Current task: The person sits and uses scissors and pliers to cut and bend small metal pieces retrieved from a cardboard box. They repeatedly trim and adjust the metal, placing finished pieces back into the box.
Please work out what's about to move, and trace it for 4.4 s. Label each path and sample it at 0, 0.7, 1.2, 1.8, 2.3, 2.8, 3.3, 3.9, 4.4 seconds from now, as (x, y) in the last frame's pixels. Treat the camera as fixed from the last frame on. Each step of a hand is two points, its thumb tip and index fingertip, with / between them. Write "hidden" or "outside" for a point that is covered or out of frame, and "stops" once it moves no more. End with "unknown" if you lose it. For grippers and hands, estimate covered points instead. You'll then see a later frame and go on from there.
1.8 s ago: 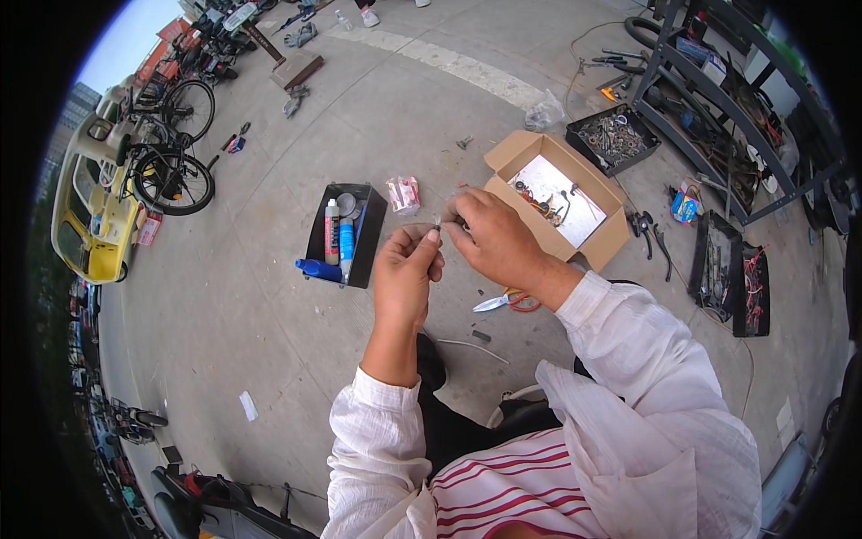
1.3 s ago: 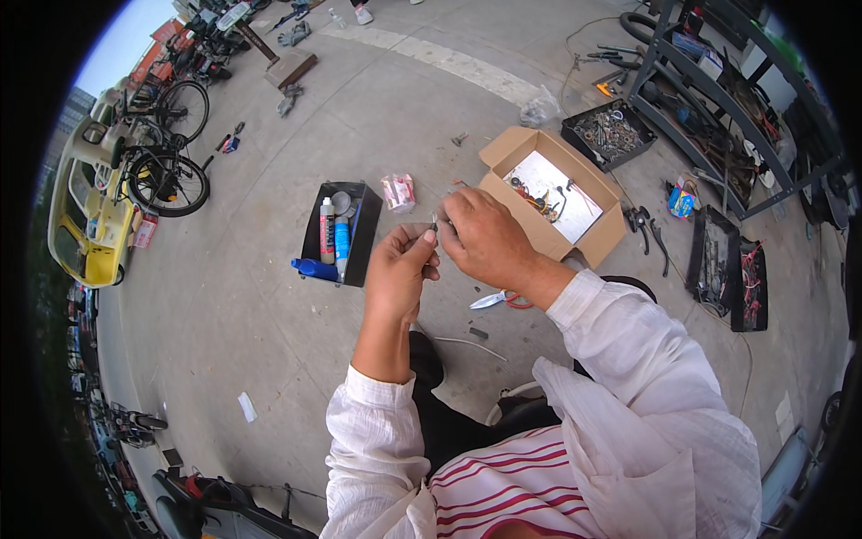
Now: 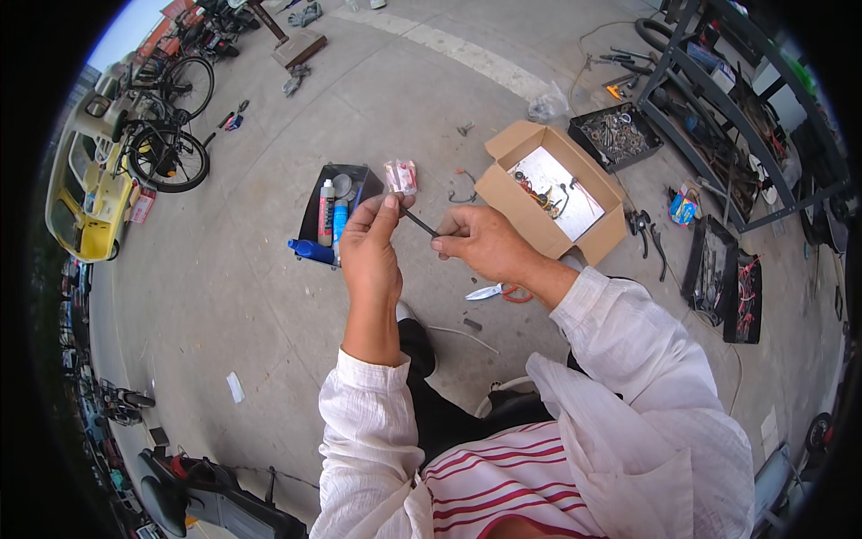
short black cable piece: (420, 224) (424, 223) (440, 236) (437, 242) (446, 248) stops
left hand: (387, 196)/(395, 193) (399, 202)/(403, 201) (404, 206)/(409, 206) (425, 217)/(425, 214) (424, 212)/(431, 215) (435, 219)/(440, 217) (440, 218)/(446, 223) (429, 217)/(436, 218) (432, 217)/(438, 213)
right hand: (437, 244)/(443, 244) (436, 241)/(443, 245) (439, 237)/(437, 239) (450, 216)/(444, 198) (453, 225)/(441, 207) (452, 223)/(457, 211) (459, 209)/(463, 203) (455, 222)/(439, 199) (453, 215)/(449, 207)

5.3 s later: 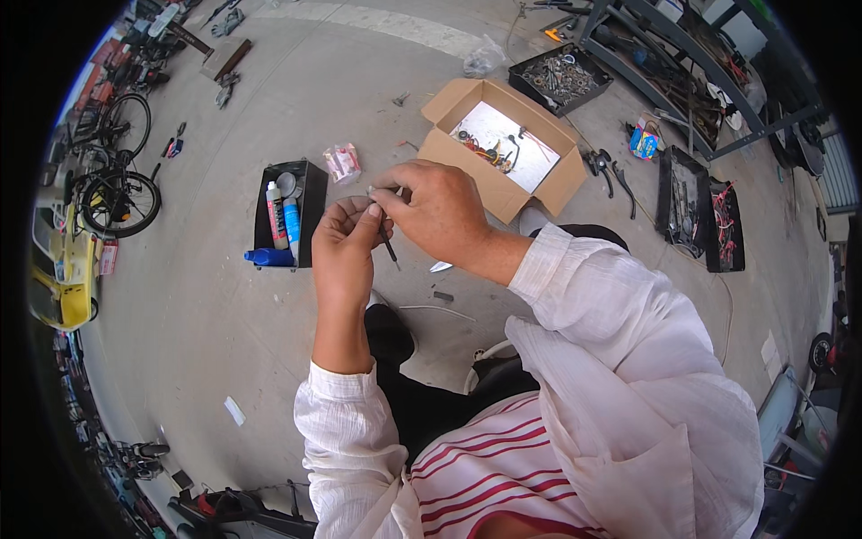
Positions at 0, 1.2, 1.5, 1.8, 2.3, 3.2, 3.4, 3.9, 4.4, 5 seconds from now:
short black cable piece: (385, 239) (381, 242) (379, 249) (383, 248) (369, 248) (463, 316) (531, 325) (545, 261) (509, 118) (288, 193)
left hand: (375, 204)/(377, 203) (377, 209)/(378, 202) (379, 212)/(380, 203) (386, 215)/(388, 206) (364, 218)/(368, 215) (463, 319)/(461, 313) (522, 326)/(522, 320) (545, 260)/(544, 260) (511, 123)/(515, 117) (276, 188)/(296, 184)
right hand: (383, 193)/(386, 185) (390, 200)/(394, 189) (396, 203)/(397, 189) (399, 202)/(404, 189) (376, 205)/(385, 191) (542, 315)/(540, 293) (553, 342)/(555, 324) (659, 249)/(659, 245) (622, 180)/(623, 177) (708, 134)/(700, 138)

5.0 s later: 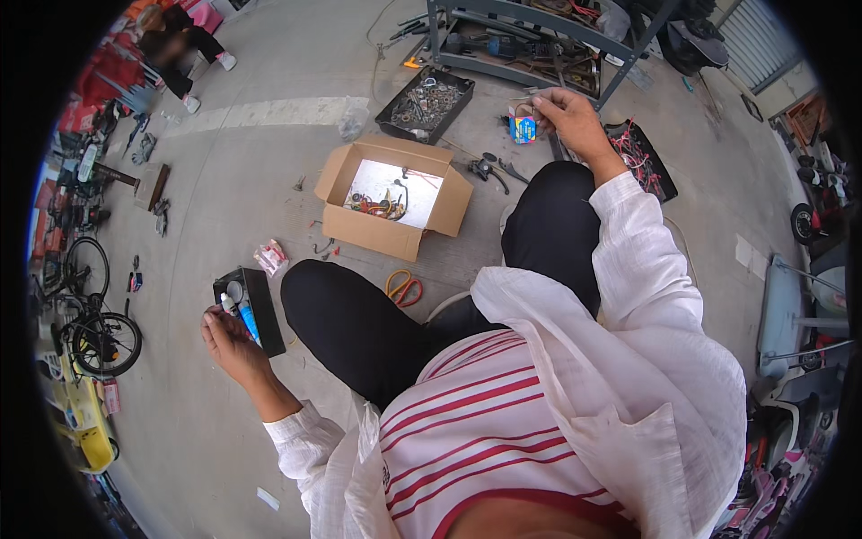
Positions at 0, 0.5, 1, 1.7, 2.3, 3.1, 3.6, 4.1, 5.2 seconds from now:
short black cable piece: (215, 311) (185, 310) (265, 173) (331, 117) (337, 110) (335, 107) (285, 105) (227, 147) (240, 138)
pliers with teal and gray handles: (408, 28) (408, 28) (408, 28) (404, 30) (401, 31) (388, 51) (374, 74) (276, 102) (335, 69)
left hand: (206, 311)/(218, 303) (189, 313)/(191, 306) (269, 169)/(273, 174) (333, 119)/(330, 117) (337, 112)/(333, 106) (337, 108)/(335, 104) (284, 103)/(290, 106) (224, 145)/(231, 147) (243, 138)/(245, 133)
right hand: (538, 101)/(536, 108) (585, 128)/(581, 138) (514, 128)/(521, 135) (416, 66)/(420, 64) (405, 41)/(402, 37) (384, 14)/(384, 14) (390, 83)/(381, 86) (288, 144)/(267, 131) (334, 85)/(329, 95)

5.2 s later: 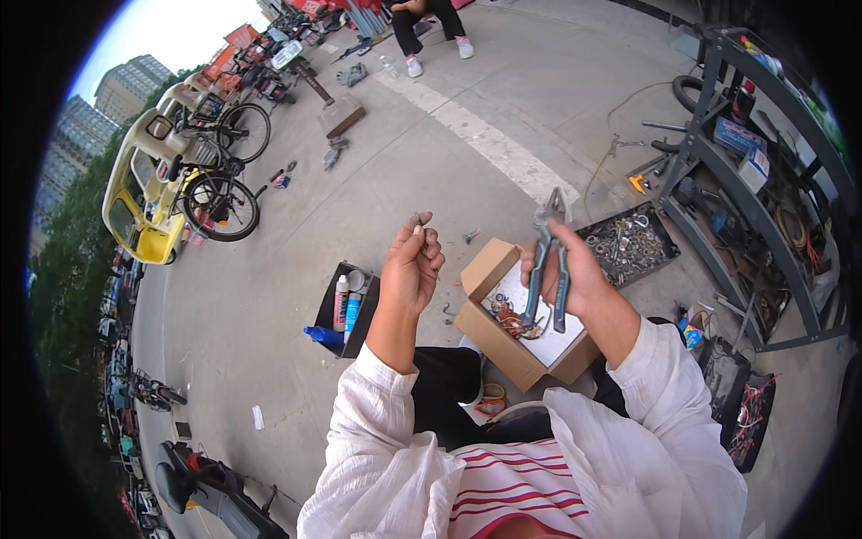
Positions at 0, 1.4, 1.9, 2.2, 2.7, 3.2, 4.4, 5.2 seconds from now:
short black cable piece: (418, 222) (480, 220) (479, 223) (477, 223) (470, 223) (474, 233) (498, 294) (492, 293)
pliers with teal and gray handles: (548, 256) (527, 237) (526, 237) (526, 238) (516, 239) (520, 249) (550, 298) (553, 300)
left hand: (419, 228)/(427, 216) (476, 225)/(485, 216) (475, 228)/(482, 221) (473, 228)/(484, 220) (468, 226)/(482, 219) (470, 238)/(480, 230) (512, 299)/(503, 295) (510, 298)/(494, 294)
right hand: (544, 233)/(534, 239) (545, 267)/(555, 258) (544, 269)/(555, 259) (541, 271)/(554, 260) (530, 272)/(545, 259) (537, 284)/(545, 267) (563, 324)/(576, 317) (566, 328)/(577, 319)

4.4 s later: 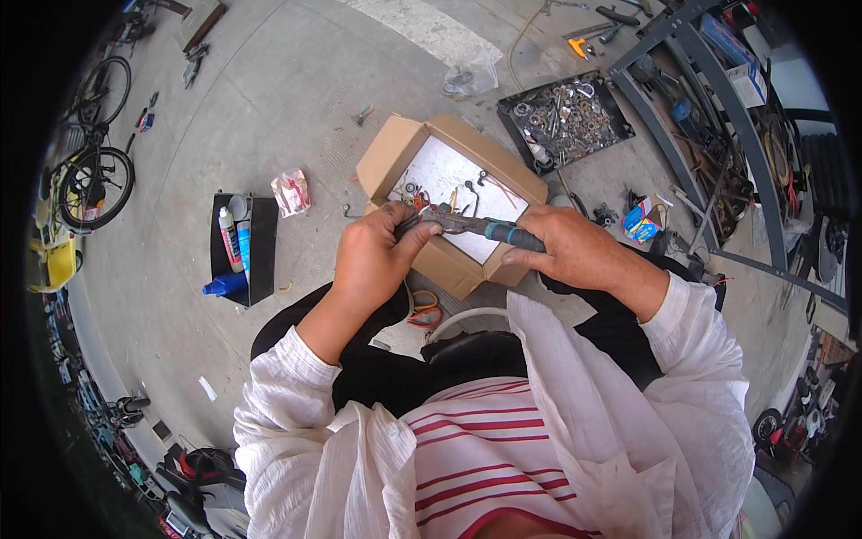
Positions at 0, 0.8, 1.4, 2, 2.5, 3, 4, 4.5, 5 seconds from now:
short black cable piece: (407, 224) (397, 221) (402, 185) (436, 176) (433, 177) (437, 158) (409, 205) (438, 180) (426, 175)
pliers with teal and gray handles: (490, 229) (493, 229) (514, 224) (518, 273) stops
left hand: (428, 229)/(414, 222) (425, 226)/(399, 220) (399, 191)/(420, 192) (429, 185)/(450, 189) (429, 181)/(448, 187) (434, 166)/(446, 177) (401, 203)/(412, 219) (433, 149)/(461, 148) (420, 146)/(447, 149)
right hand: (511, 261)/(526, 243) (514, 264)/(526, 244) (529, 246)/(533, 233) (464, 176)/(457, 159) (450, 169)/(448, 160) (463, 132)/(468, 124) (523, 100)/(518, 94) (451, 136)/(450, 130) (456, 142)/(441, 114)

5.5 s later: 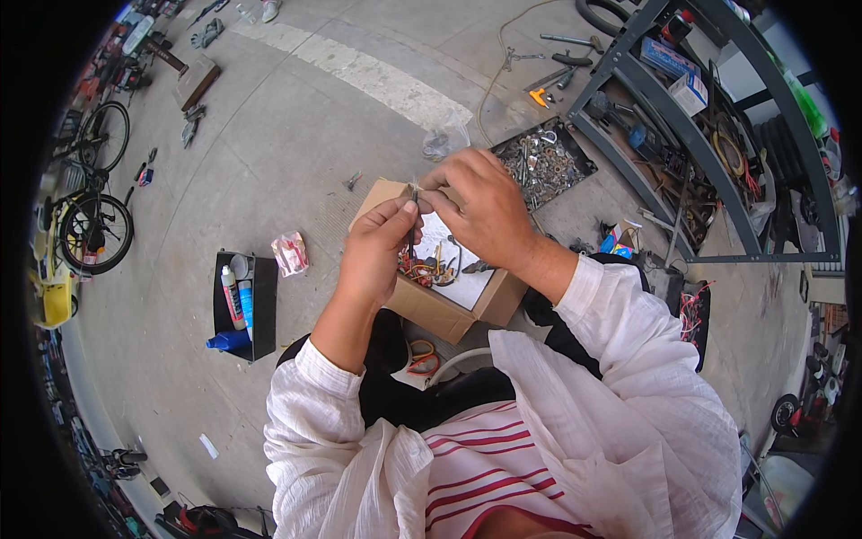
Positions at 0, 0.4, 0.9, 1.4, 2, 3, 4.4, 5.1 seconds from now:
short black cable piece: (412, 216) (420, 209) (397, 234) (373, 211) (349, 211) (362, 227) (367, 239) (391, 266)
pliers with teal and gray handles: (480, 267) (480, 267) (480, 267) (487, 262) (454, 239) (432, 235) (438, 244) (451, 272)
left hand: (411, 205)/(425, 208) (416, 213)/(427, 220) (393, 218)/(409, 223) (372, 205)/(388, 206) (343, 212)/(364, 217) (353, 234)/(364, 229) (363, 243)/(371, 248) (386, 270)/(385, 269)
right hand: (436, 195)/(442, 185) (433, 199)/(442, 190) (480, 145)/(485, 140) (500, 255)/(498, 247) (461, 262)/(472, 248) (486, 256)/(472, 237) (484, 270)/(476, 248) (482, 303)/(493, 285)

